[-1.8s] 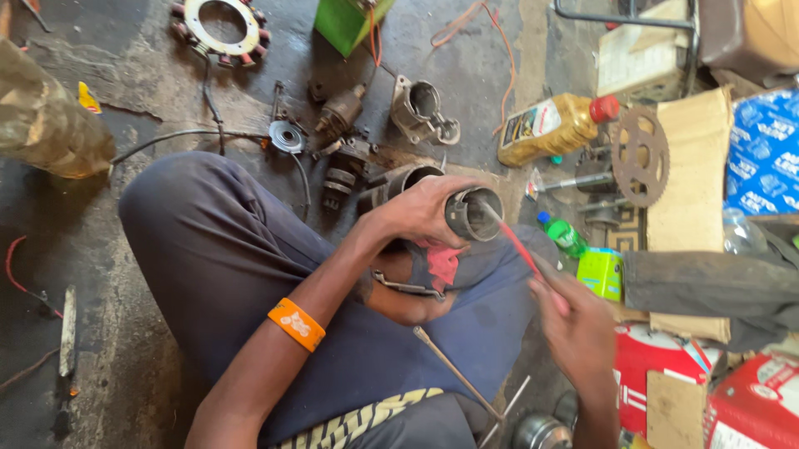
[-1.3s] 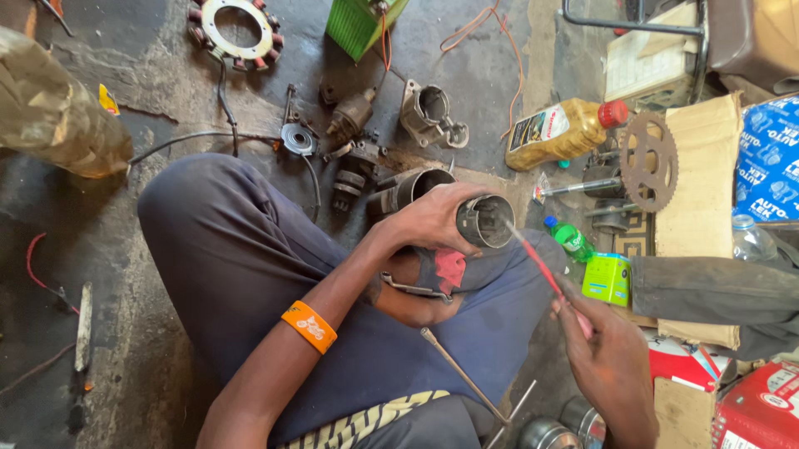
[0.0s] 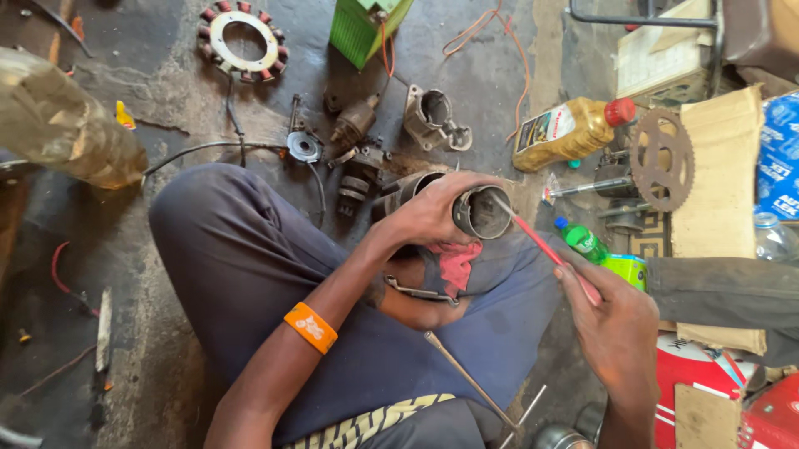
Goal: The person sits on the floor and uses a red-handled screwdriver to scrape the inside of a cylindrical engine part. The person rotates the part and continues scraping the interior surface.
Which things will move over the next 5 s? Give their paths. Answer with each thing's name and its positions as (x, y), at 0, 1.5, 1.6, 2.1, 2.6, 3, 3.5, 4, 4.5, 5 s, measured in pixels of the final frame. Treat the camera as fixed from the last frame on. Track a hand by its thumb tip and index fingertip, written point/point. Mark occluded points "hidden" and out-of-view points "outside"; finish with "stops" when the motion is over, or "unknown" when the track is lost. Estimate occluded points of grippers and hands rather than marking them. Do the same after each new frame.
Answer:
red-handled screwdriver: (549, 252) (531, 306) (539, 309) (532, 321) (509, 301) (507, 287) (520, 273) (510, 287) (497, 293) (527, 302)
dark metal cylindrical sleeve: (479, 213) (485, 233) (488, 234) (488, 245) (482, 229) (473, 217) (468, 216) (467, 216) (463, 216) (471, 202)
left hand: (471, 245)/(498, 181) (464, 258)/(506, 209) (468, 260)/(509, 211) (469, 252)/(514, 228) (459, 242)/(504, 211) (456, 228)/(496, 199) (449, 231)/(492, 198) (446, 229)/(491, 198) (449, 221)/(488, 198) (475, 226)/(479, 169)
right hand: (555, 282)/(565, 262) (544, 335)/(544, 307) (558, 338)/(558, 312) (544, 342)/(541, 322) (523, 333)/(520, 308) (521, 309)/(516, 290) (534, 303)/(535, 275) (522, 309)/(520, 285) (505, 316)/(497, 300) (539, 324)/(522, 304)

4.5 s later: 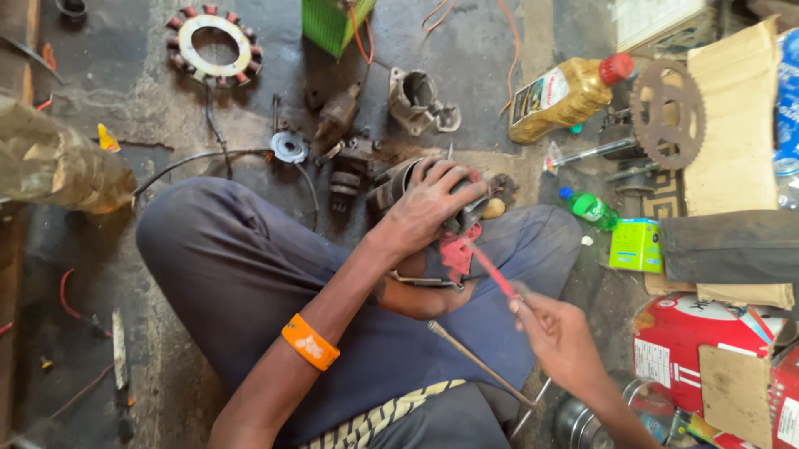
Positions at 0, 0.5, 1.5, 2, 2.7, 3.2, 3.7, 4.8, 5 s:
red-handled screwdriver: (503, 284) (535, 291) (512, 279) (570, 260) (537, 244) (539, 243) (545, 233) (540, 235) (555, 253)
dark metal cylindrical sleeve: (461, 207) (466, 193) (421, 137) (474, 191) (462, 186) (471, 200) (467, 196) (471, 203) (469, 203)
left hand: (447, 213)/(485, 187) (473, 218)/(470, 159) (452, 161)/(407, 99) (486, 230)/(487, 159) (480, 226)/(473, 162) (476, 233)/(482, 170) (466, 234)/(488, 172) (463, 243)/(491, 192) (462, 240)/(486, 185)
right hand: (512, 308)/(504, 291) (548, 314)/(531, 293) (517, 302)/(525, 279) (600, 297)/(598, 271) (555, 275)/(561, 247) (555, 267)/(560, 247) (562, 258)/(568, 235) (555, 268)/(563, 242) (572, 283)/(578, 254)

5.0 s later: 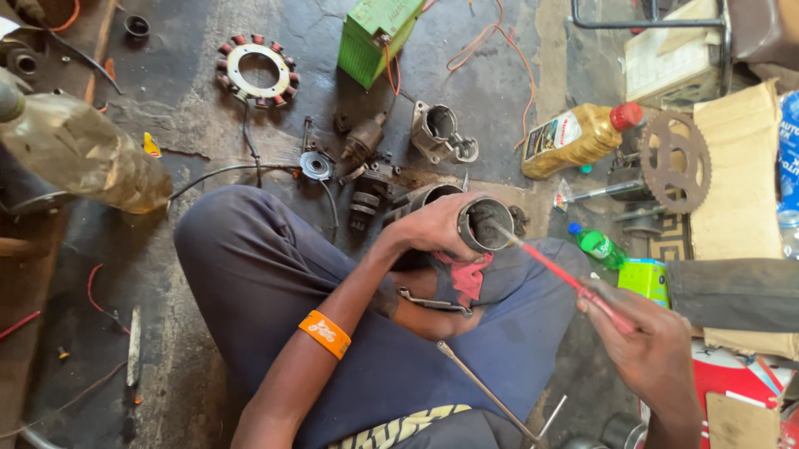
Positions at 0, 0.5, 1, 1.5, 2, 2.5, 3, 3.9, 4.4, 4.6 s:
red-handled screwdriver: (566, 277) (538, 285) (520, 276) (523, 291) (514, 288) (517, 292) (555, 301) (563, 295) (533, 275) (538, 280)
dark metal cylindrical sleeve: (484, 226) (483, 225) (487, 220) (492, 223) (495, 239) (496, 244) (500, 242) (482, 226) stops
left hand: (477, 261)/(501, 210) (478, 262)/(505, 207) (489, 252)/(500, 197) (490, 254)/(500, 192) (481, 268)/(514, 220) (480, 260)/(520, 223) (480, 266)/(519, 226) (483, 257)/(496, 200) stops
right hand: (582, 307)/(587, 278) (556, 316)/(558, 287) (535, 310)/(539, 289) (533, 313)/(534, 289) (526, 314)/(528, 291) (523, 306)/(525, 285) (554, 325)/(554, 292) (569, 316)/(569, 292) (557, 311)/(553, 285) (556, 310)/(550, 281)

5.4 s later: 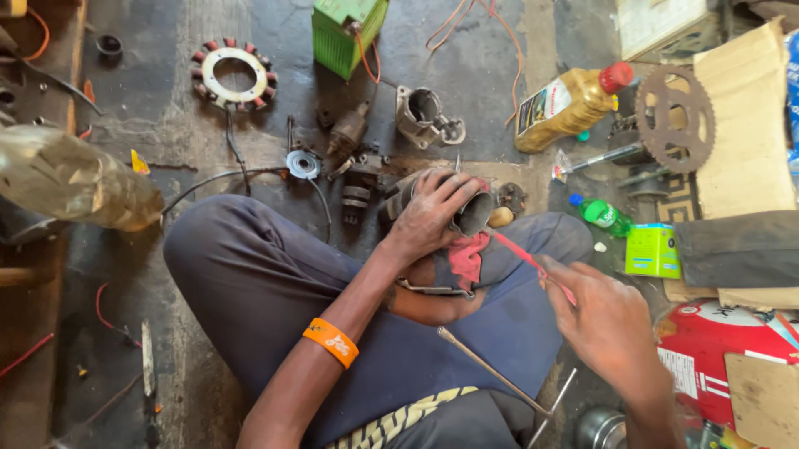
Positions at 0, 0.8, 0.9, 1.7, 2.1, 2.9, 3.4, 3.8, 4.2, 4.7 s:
red-handled screwdriver: (532, 263) (526, 263) (517, 261) (525, 263) (535, 263) (526, 250) (533, 253) (523, 238) (518, 242) (537, 252)
right hand: (545, 291)/(541, 266) (531, 282)/(527, 259) (531, 280)/(527, 258) (545, 293)/(538, 266) (548, 289)/(538, 260) (551, 281)/(541, 253) (546, 276)/(536, 244) (535, 261)/(524, 240) (549, 275)/(533, 243) (554, 279)/(561, 266)

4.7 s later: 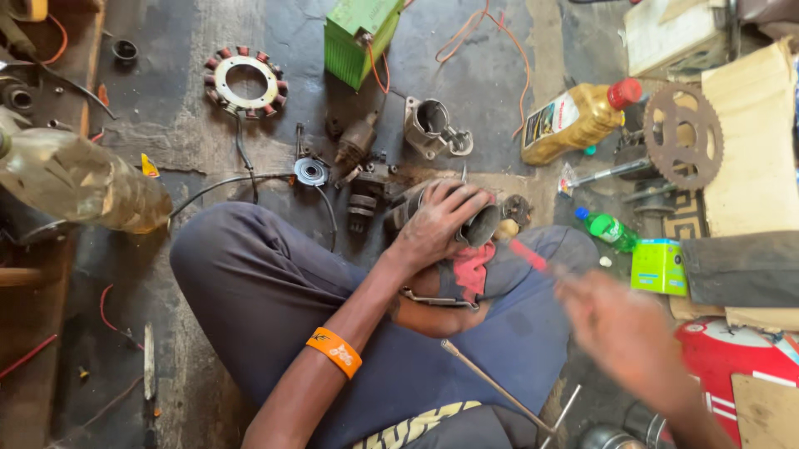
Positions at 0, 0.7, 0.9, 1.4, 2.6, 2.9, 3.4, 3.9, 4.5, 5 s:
red-handled screwdriver: (544, 266) (546, 281) (511, 294) (522, 288) (545, 267) (551, 277) (504, 285) (551, 327) (538, 328) (533, 325)
dark metal cylindrical sleeve: (476, 222) (475, 225) (476, 223) (476, 223) (467, 212) (468, 202) (448, 189) (449, 186) (456, 189) (460, 190)
left hand: (466, 247)/(489, 195) (466, 244)/(491, 200) (463, 244)/(490, 199) (466, 242)/(491, 199) (464, 231)/(481, 184) (476, 232)/(477, 173) (467, 180)/(440, 147) (473, 184)/(445, 145) (479, 189)/(450, 150) (484, 192)/(455, 149)
right hand: (561, 294)/(568, 281) (559, 311)/(558, 285) (526, 320)/(526, 290) (533, 313)/(531, 298) (561, 297)/(565, 267) (575, 306)/(569, 285) (513, 300)/(514, 297) (571, 347)/(565, 332) (549, 351)/(551, 337) (559, 331)/(542, 328)

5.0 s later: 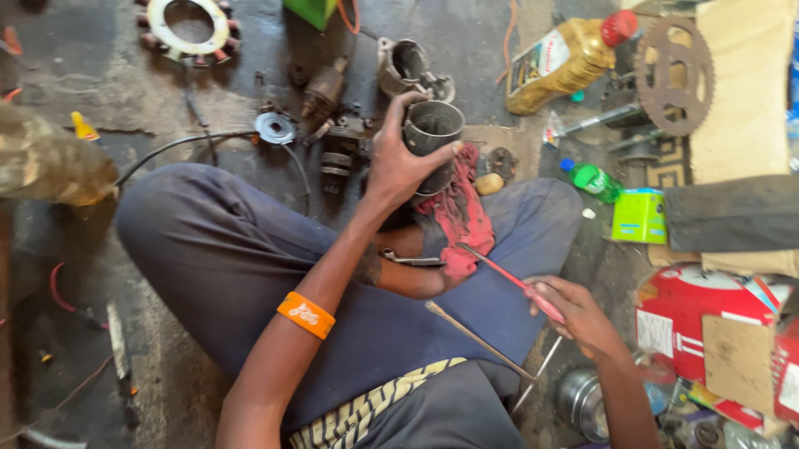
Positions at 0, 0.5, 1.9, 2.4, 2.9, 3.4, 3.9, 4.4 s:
red-handled screwdriver: (514, 281) (639, 286) (541, 272) (510, 266) (526, 279) (531, 254) (495, 271) (551, 273)
dark metal cylindrical sleeve: (432, 145) (446, 145) (419, 155) (421, 156) (435, 163) (430, 154) (415, 151) (424, 162)
red rag: (461, 218) (474, 231) stops
left hand: (458, 146)/(424, 98) (466, 180)/(445, 104) (376, 121)/(409, 116) (375, 127)/(402, 114) (392, 131)/(425, 126) (385, 124)/(414, 123) (370, 120)/(405, 113) (392, 125)/(426, 130)
right hand: (541, 285)/(524, 283) (651, 312)/(649, 292) (585, 301)/(593, 277) (537, 287)/(555, 268) (550, 309)/(563, 290) (555, 276)/(563, 258) (517, 305)/(510, 282) (601, 298)/(595, 291)

